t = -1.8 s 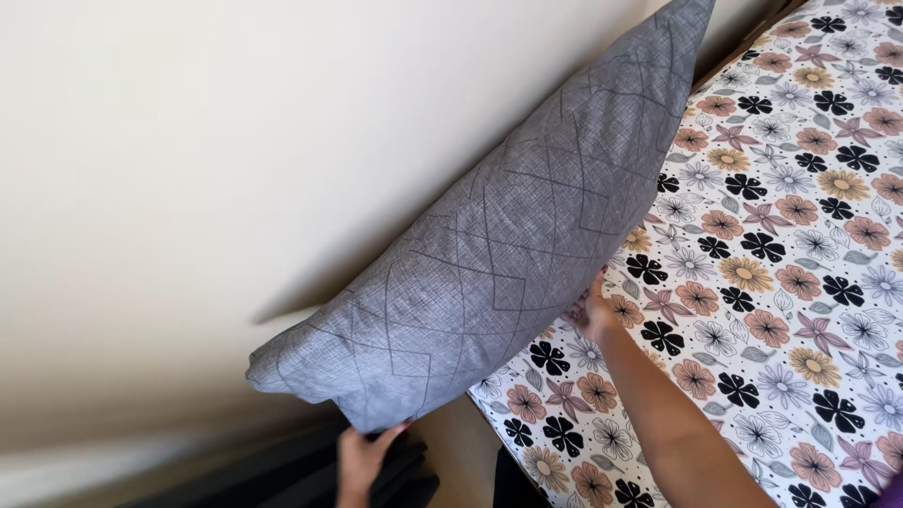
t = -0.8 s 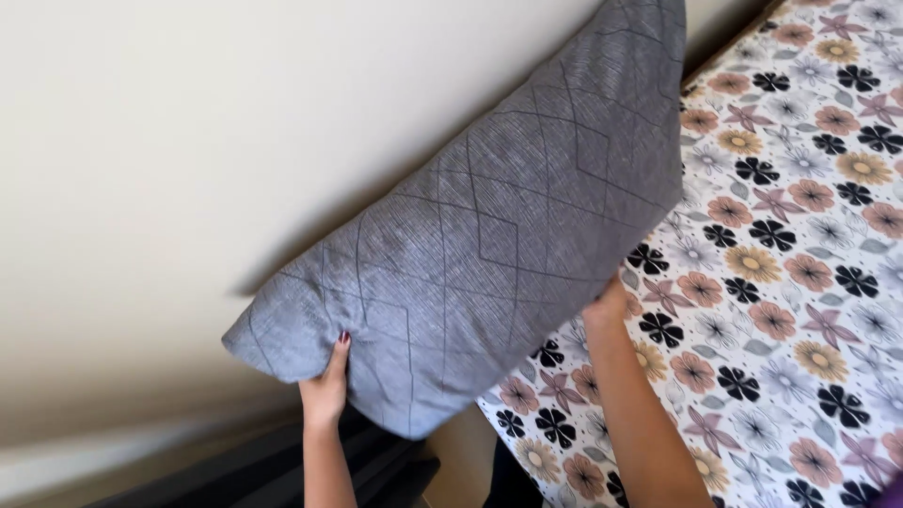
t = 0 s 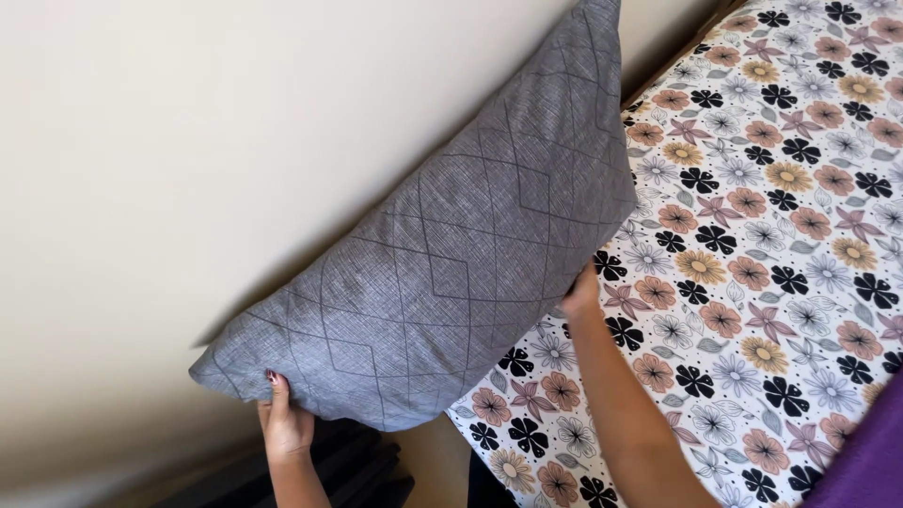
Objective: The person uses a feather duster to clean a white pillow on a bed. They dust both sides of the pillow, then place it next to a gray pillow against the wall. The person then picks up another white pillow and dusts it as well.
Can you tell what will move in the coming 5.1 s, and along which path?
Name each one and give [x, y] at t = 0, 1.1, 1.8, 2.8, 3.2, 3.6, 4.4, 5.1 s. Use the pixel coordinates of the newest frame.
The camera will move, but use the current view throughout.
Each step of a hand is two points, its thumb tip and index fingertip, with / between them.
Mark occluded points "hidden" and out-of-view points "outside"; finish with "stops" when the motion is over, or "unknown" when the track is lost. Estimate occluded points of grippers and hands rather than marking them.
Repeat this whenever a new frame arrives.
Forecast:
gray patterned pillow: [451, 254] [469, 238] [435, 143] stops
left hand: [274, 377]/[275, 357] [320, 355]/[311, 342] [323, 367]/[327, 368] [413, 496]/[433, 493] outside outside outside outside
right hand: [590, 251]/[567, 242] [620, 109]/[646, 96] [564, 458]/[556, 430] outside outside outside outside outside

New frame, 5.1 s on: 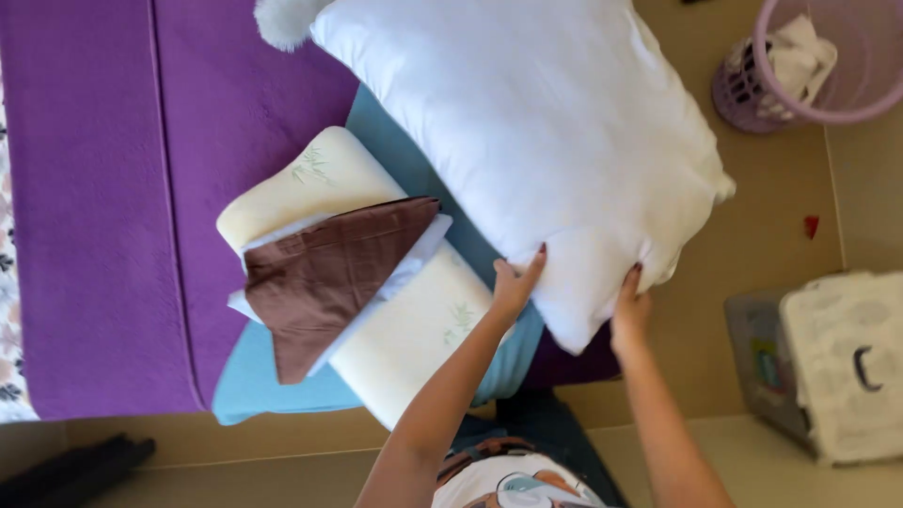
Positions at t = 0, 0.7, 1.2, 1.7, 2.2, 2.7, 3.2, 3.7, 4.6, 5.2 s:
white pillow: [543, 141] [466, 151] [455, 116] [463, 146] [480, 166] [477, 142] [466, 163] [465, 166] [447, 144] [445, 122]
gray feather duster: [288, 21] [288, 21] outside outside [535, 81] [411, 201] [703, 92] outside [580, 40] [567, 136]
left hand: [542, 260]/[516, 257] [399, 239]/[358, 229] [375, 281]/[364, 267] [373, 254]/[359, 236] [390, 266]/[366, 279] [399, 286]/[404, 288] [387, 308]/[380, 304] [389, 319]/[389, 318] [365, 288]/[339, 279] outside
right hand: [634, 270]/[621, 275] [493, 48]/[484, 67] outside outside [627, 155]/[625, 127] [527, 253]/[523, 228] [680, 173]/[676, 186] [589, 10]/[600, 19] [595, 125]/[606, 124] [553, 218]/[560, 220]

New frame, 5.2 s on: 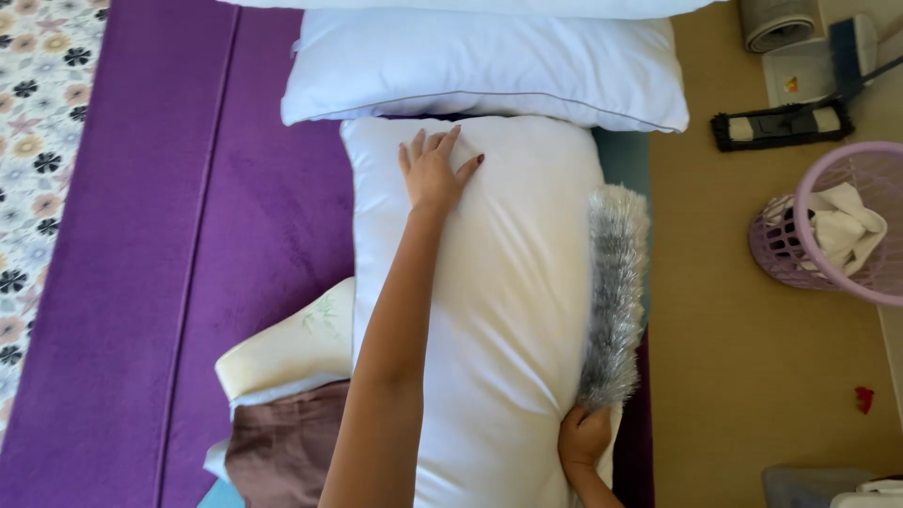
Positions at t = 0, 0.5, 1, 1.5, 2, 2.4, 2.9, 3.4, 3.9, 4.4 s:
white pillow: [480, 317] [471, 328] [484, 375] [483, 313] [510, 435] [399, 464] [417, 426] [430, 378] [431, 394] [427, 384]
gray feather duster: [615, 303] [611, 307] [634, 327] outside [734, 424] [723, 392] [476, 458] outside [740, 423] [695, 374]
left hand: [478, 158]/[456, 126] [398, 158]/[400, 156] [321, 416]/[352, 408] outside/[399, 507] outside outside outside outside outside outside
right hand: [581, 401]/[589, 404] [579, 406]/[584, 408] [623, 405]/[615, 404] outside outside outside outside outside outside/[681, 505] [678, 419]/[670, 433]

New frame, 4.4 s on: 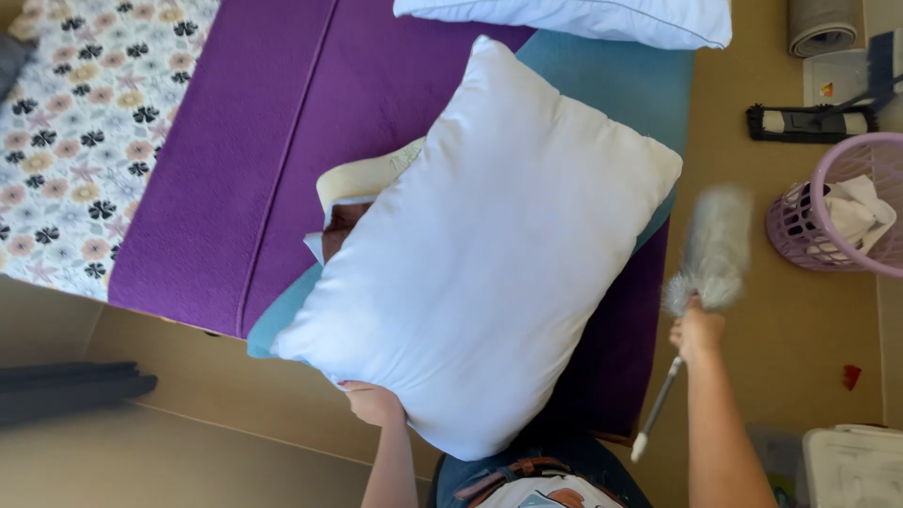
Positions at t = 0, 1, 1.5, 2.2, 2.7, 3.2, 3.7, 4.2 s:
white pillow: [487, 247] [494, 259] [524, 367] [524, 367] [524, 367] [524, 367] [526, 396] [520, 458]
gray feather duster: [713, 257] [496, 359] [481, 230] [477, 376] [485, 345] [457, 371] [475, 294] [590, 165]
left hand: [345, 384]/[365, 396] [372, 414]/[371, 415] outside unknown
right hand: [694, 294]/[685, 308] [610, 338]/[595, 319] [580, 305]/[584, 295] [595, 360]/[569, 335] [610, 380]/[611, 365] [577, 406]/[579, 393] [605, 366]/[623, 360] [666, 243]/[672, 248]

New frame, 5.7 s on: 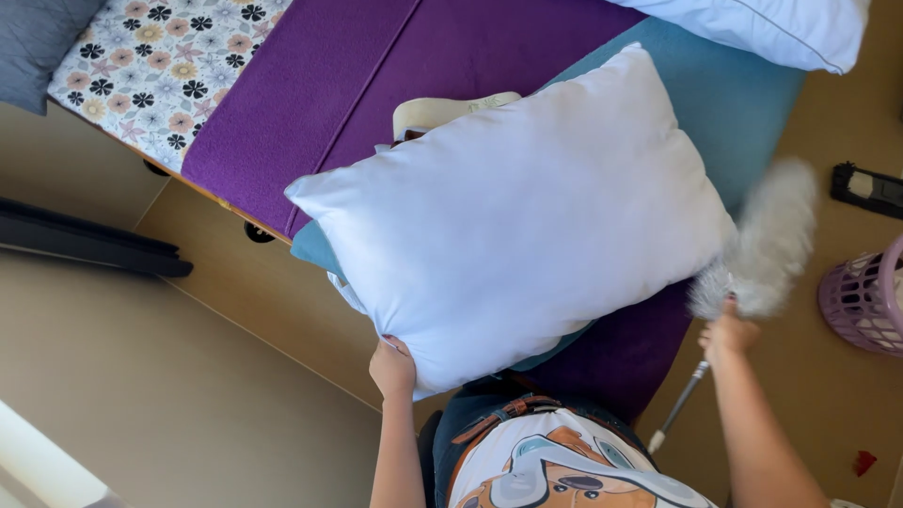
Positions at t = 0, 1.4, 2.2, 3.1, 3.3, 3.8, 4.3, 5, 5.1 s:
white pillow: [515, 219] [495, 221] [494, 237] [500, 235] [496, 237] [484, 241] [475, 245] [468, 238] [461, 247]
gray feather duster: [759, 247] [369, 261] [643, 236] [754, 279] [525, 268] [468, 248] [744, 233] [730, 228] [734, 230]
left hand: [390, 335]/[394, 345] [385, 296]/[356, 284] [381, 296]/[348, 275] [387, 287]/[356, 267] [387, 291]/[355, 270] [377, 293]/[346, 277] [375, 293]/[341, 278] [374, 294]/[337, 282] [374, 300]/[316, 312]
right hand: [730, 295]/[723, 317] [500, 288]/[468, 283] [657, 327]/[656, 319] [681, 377]/[687, 369] [604, 353]/[603, 335] [540, 347]/[535, 334] [713, 253]/[711, 266] [715, 282]/[725, 290] [690, 295]/[701, 297]

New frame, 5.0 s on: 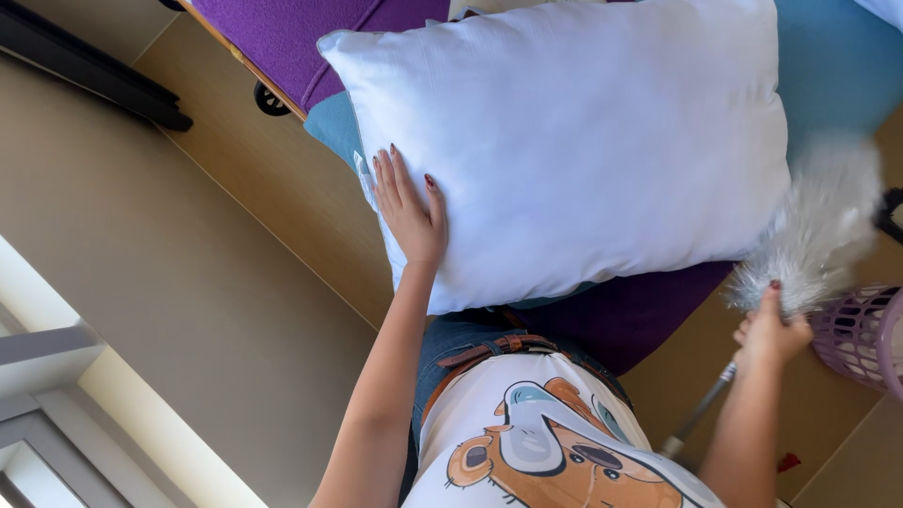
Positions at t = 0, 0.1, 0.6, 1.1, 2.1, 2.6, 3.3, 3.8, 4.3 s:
gray feather duster: [811, 233] [820, 236] [258, 136] [520, 100] [379, 122] [263, 110] [500, 103] [781, 285] [751, 262]
left hand: [426, 180]/[392, 151] [434, 184]/[369, 174] [397, 216]/[388, 199] [430, 224]/[427, 193] [396, 246]/[389, 232] [337, 220]/[336, 212] [525, 197]/[508, 190] [457, 192]/[439, 153] [448, 201]/[432, 164]
right hand: [771, 281]/[770, 293] [742, 286]/[748, 292] [546, 261]/[540, 230] [550, 215]/[575, 174] [559, 214]/[578, 177] [553, 205]/[567, 174] [553, 233]/[564, 204] [733, 324]/[720, 340] [725, 296]/[708, 312]

